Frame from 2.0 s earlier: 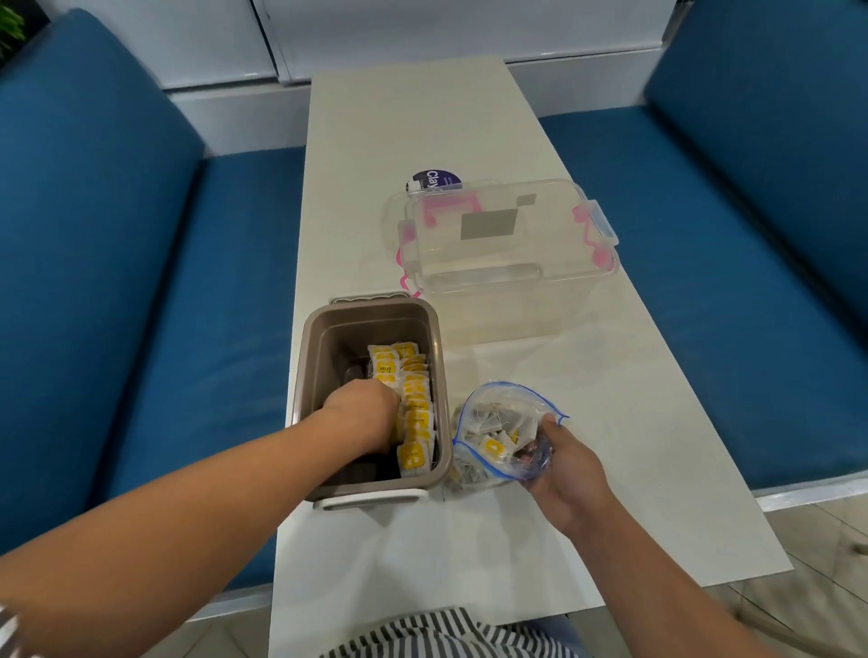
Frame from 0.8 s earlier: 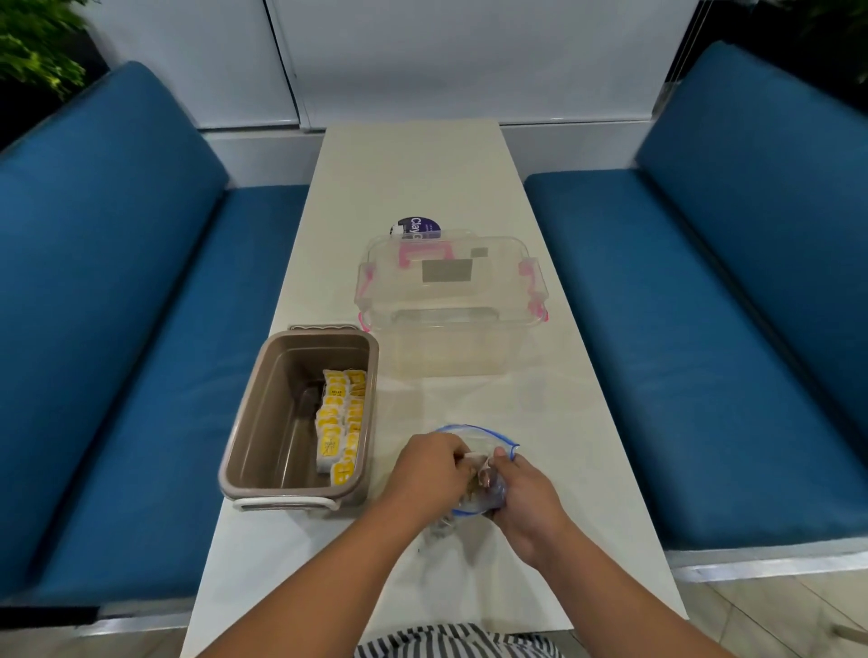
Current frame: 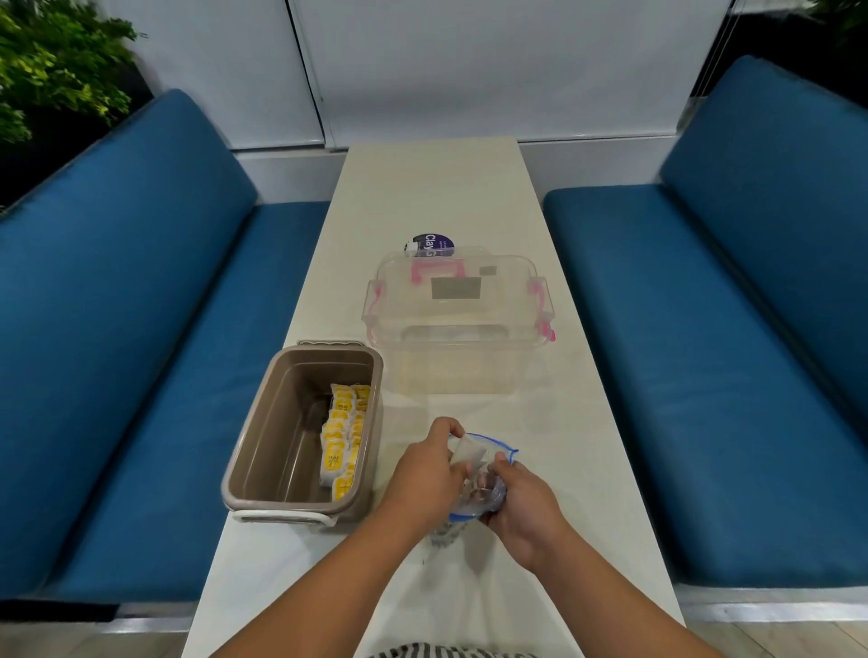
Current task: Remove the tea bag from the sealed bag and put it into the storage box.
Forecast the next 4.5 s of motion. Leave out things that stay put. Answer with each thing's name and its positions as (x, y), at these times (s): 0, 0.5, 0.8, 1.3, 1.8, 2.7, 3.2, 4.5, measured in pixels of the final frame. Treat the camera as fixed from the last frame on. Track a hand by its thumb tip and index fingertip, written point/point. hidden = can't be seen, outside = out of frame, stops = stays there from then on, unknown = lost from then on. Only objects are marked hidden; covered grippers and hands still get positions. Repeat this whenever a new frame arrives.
clear zip bag with blue seal: (475, 482) (448, 480) (442, 473) (432, 465) (429, 466) (430, 473) (470, 473) (482, 467)
tea bag with yellow tag: (468, 452) (441, 434) (395, 415) (316, 425) (320, 476) (327, 473) stops
left hand: (460, 463)/(464, 438) (448, 447)/(446, 425) (401, 389)/(401, 397) (330, 409)/(325, 411) (311, 467)/(317, 469) (357, 405)/(353, 401) (451, 473)/(461, 469) (475, 469)/(480, 462)
right hand: (496, 461)/(475, 464) (489, 448)/(469, 451) (480, 446)/(464, 451) (469, 442)/(459, 451) (468, 447)/(457, 455) (453, 471)/(447, 475) (461, 501)/(451, 484) (498, 465)/(479, 467)

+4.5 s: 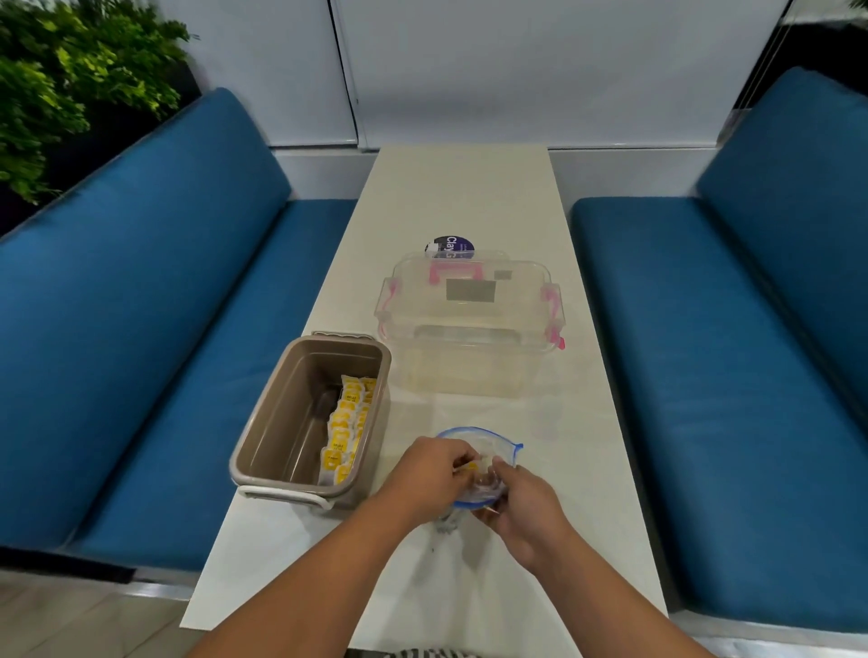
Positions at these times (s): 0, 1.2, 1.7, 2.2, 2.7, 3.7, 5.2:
clear zip bag with blue seal: (480, 468) (441, 452) (435, 448) (431, 451) (456, 463) (463, 467) (435, 455)
tea bag with yellow tag: (475, 468) (315, 469) (326, 473) stops
tea bag with yellow tag: hidden (406, 430) (406, 430) (406, 430) hidden hidden (337, 413)
left hand: (472, 469)/(478, 463) (306, 453)/(317, 453) (319, 450)/(328, 447) (326, 441)/(336, 434) (429, 433)/(445, 431) (446, 473)/(434, 465) (333, 411)/(334, 409)
right hand: (496, 467)/(477, 467) (451, 444)/(480, 436) (437, 456)/(450, 487) (460, 484)/(452, 464) (477, 485)/(468, 470) (487, 461)/(487, 462) (474, 450)/(462, 452)

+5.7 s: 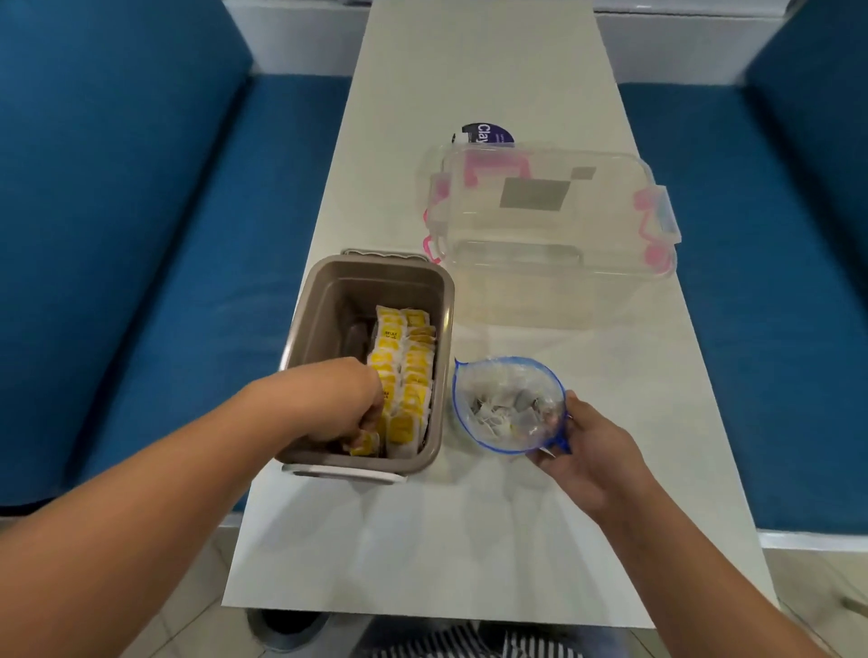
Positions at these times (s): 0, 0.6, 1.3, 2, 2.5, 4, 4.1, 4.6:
clear zip bag with blue seal: (509, 404) (505, 405) (537, 411) (545, 418) (542, 421) (502, 417) stops
tea bag with yellow tag: hidden hidden hidden hidden (543, 430) (367, 420) (366, 431) (375, 434)
left hand: (349, 426)/(361, 432) (363, 424)/(374, 419) (534, 399)/(543, 396) (542, 430)/(537, 440) (544, 411)/(541, 416) (366, 419)/(370, 408) (365, 431)/(375, 415) (373, 422)/(383, 408)
right hand: (561, 399)/(538, 398) (556, 391)/(531, 394) (560, 396)/(537, 407) (566, 401)/(557, 410) (564, 405)/(553, 413) (545, 393)/(536, 398) (547, 395)/(536, 397) (549, 403)/(531, 411)

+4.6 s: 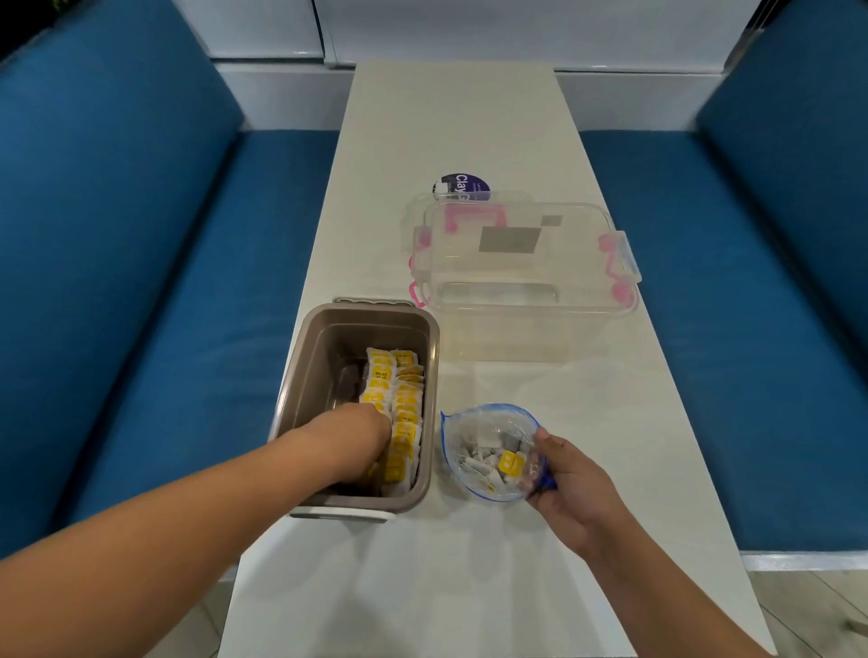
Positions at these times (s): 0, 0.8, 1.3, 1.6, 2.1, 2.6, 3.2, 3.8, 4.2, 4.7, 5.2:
clear zip bag with blue seal: (492, 452) (518, 459) (550, 465) (546, 461) (540, 463) (526, 451) (529, 457) (508, 435) (496, 427) stops
tea bag with yellow tag: hidden hidden hidden hidden hidden (538, 429) (537, 427) (514, 391) (418, 332) (349, 379) (349, 375)
left hand: (366, 461)/(375, 447) (516, 390)/(501, 370) (524, 401)/(527, 426) (526, 403)/(524, 432) (513, 401)/(517, 430) (516, 419)/(509, 425) (528, 435)/(540, 423) (520, 386)/(516, 382) (414, 319)/(416, 316) (333, 353)/(335, 366) (347, 347)/(344, 355)
right hand: (534, 435)/(518, 442) (561, 425)/(538, 435) (561, 456)/(576, 440) (572, 443)/(565, 457) (564, 440)/(533, 440) (550, 402)/(523, 428) (546, 405)/(523, 425) (543, 402)/(534, 424) (533, 394)/(533, 423) stops

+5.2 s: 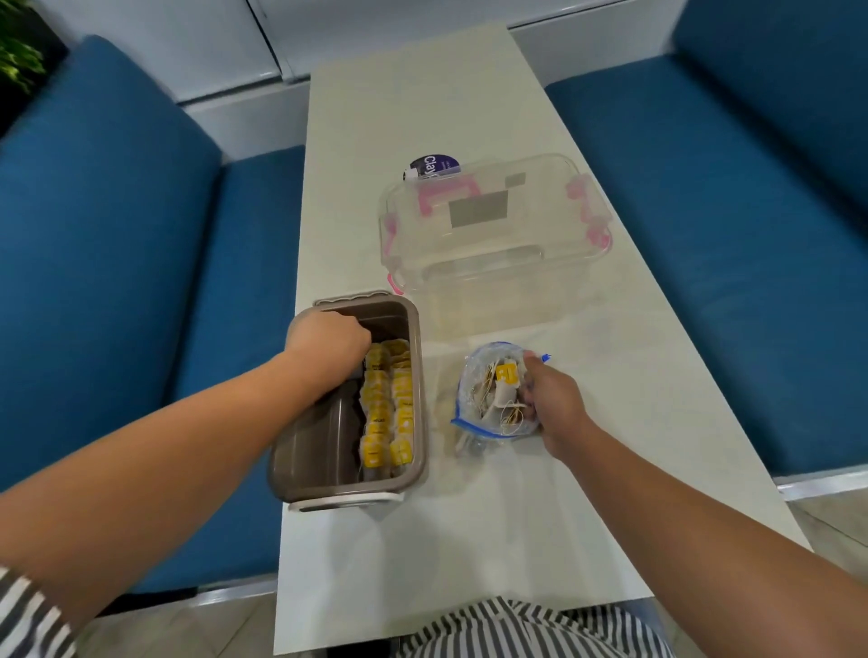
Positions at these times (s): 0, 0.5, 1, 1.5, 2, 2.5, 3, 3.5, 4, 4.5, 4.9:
clear zip bag with blue seal: (495, 396) (498, 399) (523, 392) (525, 398) (506, 403) (504, 402) (505, 402) (505, 399) (506, 398) (505, 399) (518, 410)
tea bag with yellow tag: (506, 380) (506, 380) (517, 376) (522, 377) (498, 363) (359, 362) (332, 385) (351, 373) stops
left hand: (337, 346)/(337, 354) (400, 309)/(401, 302) (518, 405)/(534, 400) (522, 383)/(528, 384) (495, 353)/(499, 358) (347, 350)/(356, 353) (322, 381)/(323, 372) (351, 341)/(347, 344) (342, 347)/(341, 348) (429, 332)/(431, 316) (512, 379)/(519, 367)
right hand: (526, 356)/(531, 385) (528, 359)/(531, 392) (538, 363)/(514, 384) (538, 364)/(526, 390) (538, 364)/(511, 380) (533, 361)/(511, 383) (531, 361)/(512, 382) (530, 360)/(510, 380) (529, 358)/(517, 388) (533, 360)/(509, 380) (537, 363)/(512, 379)

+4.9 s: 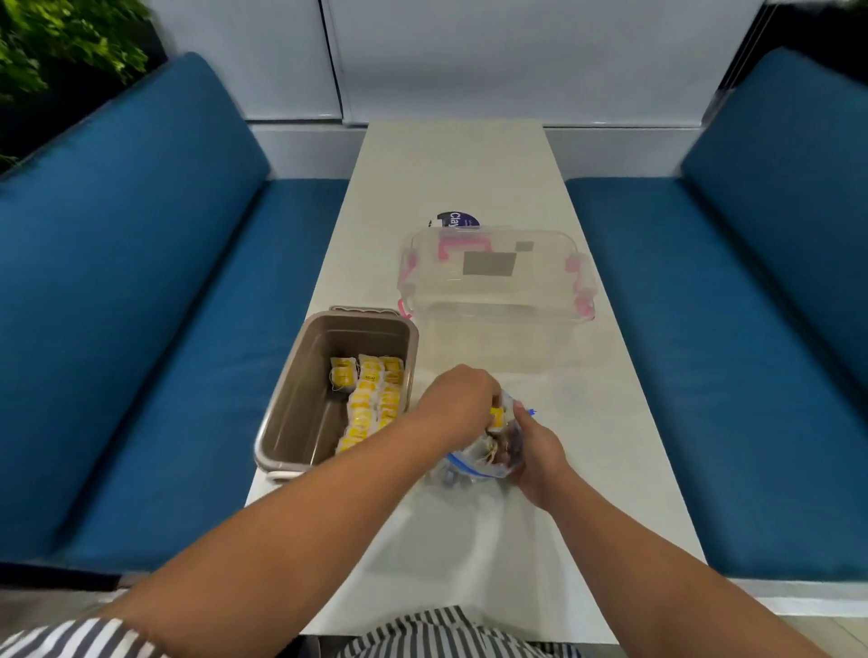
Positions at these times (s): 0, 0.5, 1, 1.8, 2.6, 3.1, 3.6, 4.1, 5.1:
tea bag with yellow tag: (496, 417) hidden hidden (486, 397) (358, 360) (332, 391) (342, 384) stops
left hand: (489, 409)/(497, 401) (489, 427)/(497, 420) (486, 427)/(486, 420) (488, 388)/(489, 387) (347, 344)/(352, 349) (335, 363)/(331, 371) (344, 354)/(344, 354) (341, 352)/(345, 355) (491, 440)/(487, 446)

